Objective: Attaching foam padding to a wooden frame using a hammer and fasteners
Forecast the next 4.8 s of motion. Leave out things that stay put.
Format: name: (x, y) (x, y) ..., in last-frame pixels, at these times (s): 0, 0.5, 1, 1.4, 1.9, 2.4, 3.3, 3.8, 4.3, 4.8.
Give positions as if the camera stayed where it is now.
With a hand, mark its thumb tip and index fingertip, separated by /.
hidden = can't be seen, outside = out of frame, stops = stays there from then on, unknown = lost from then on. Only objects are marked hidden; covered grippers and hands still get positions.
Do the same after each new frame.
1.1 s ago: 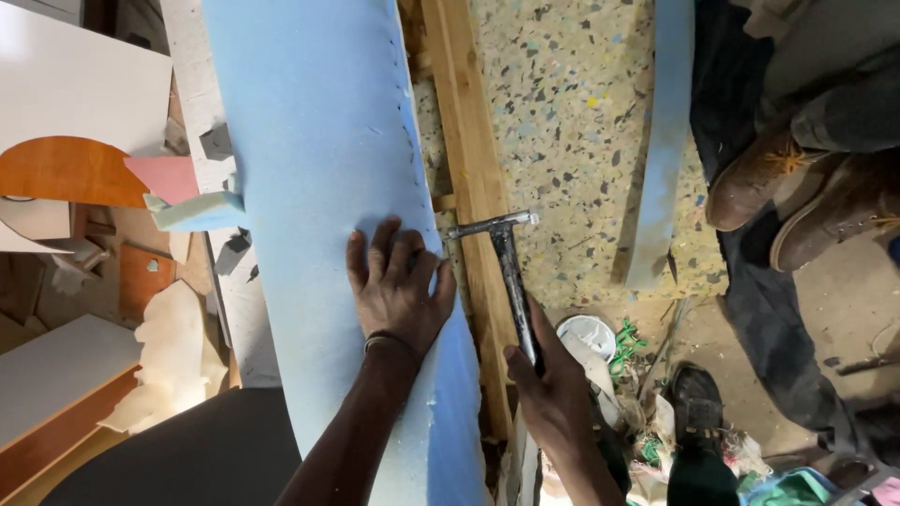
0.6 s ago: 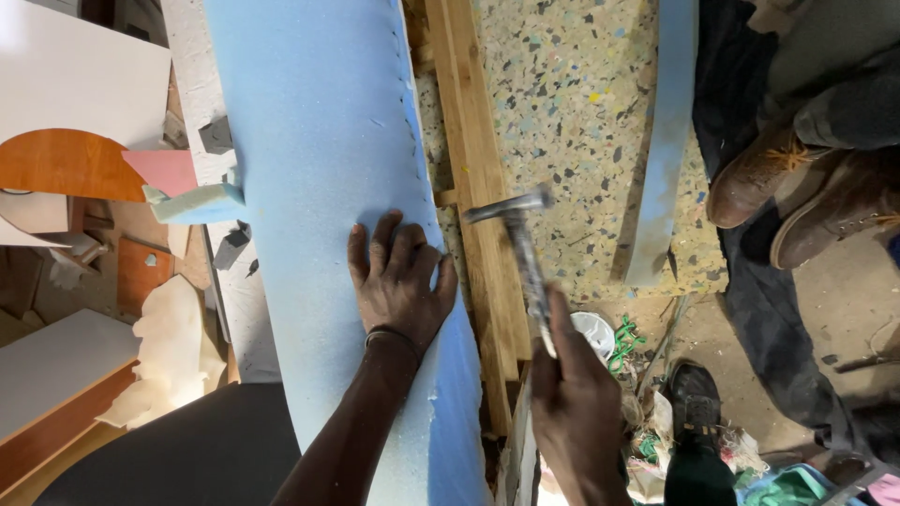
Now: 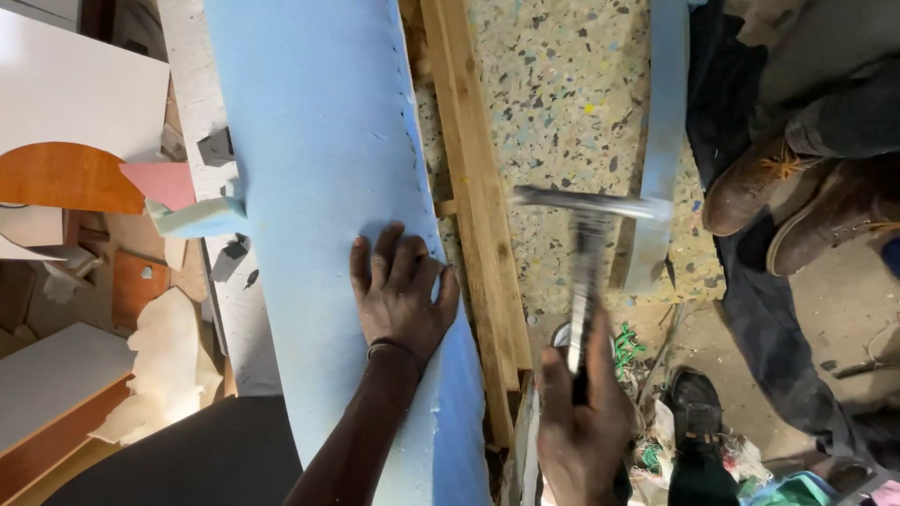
black-handled metal tack hammer: (584, 278) (558, 279) (526, 174) (165, 256) (213, 286) (245, 287) (252, 300) (248, 305) (266, 294) (287, 293)
left hand: (446, 262)/(435, 270) (448, 262)/(436, 267) (451, 270)/(434, 252) (462, 260)/(453, 251) (411, 247)/(402, 242) (445, 248)/(450, 241) (373, 479)/outside outside (369, 488)/outside outside
right hand: (548, 354)/(599, 306) (528, 349)/(563, 300) (519, 268)/(532, 276) (243, 275)/(290, 261) (264, 298)/(295, 274) (277, 302)/(319, 278) (288, 312)/(324, 287) (289, 314)/(319, 286) (300, 288)/(320, 252) (319, 277)/(267, 271)

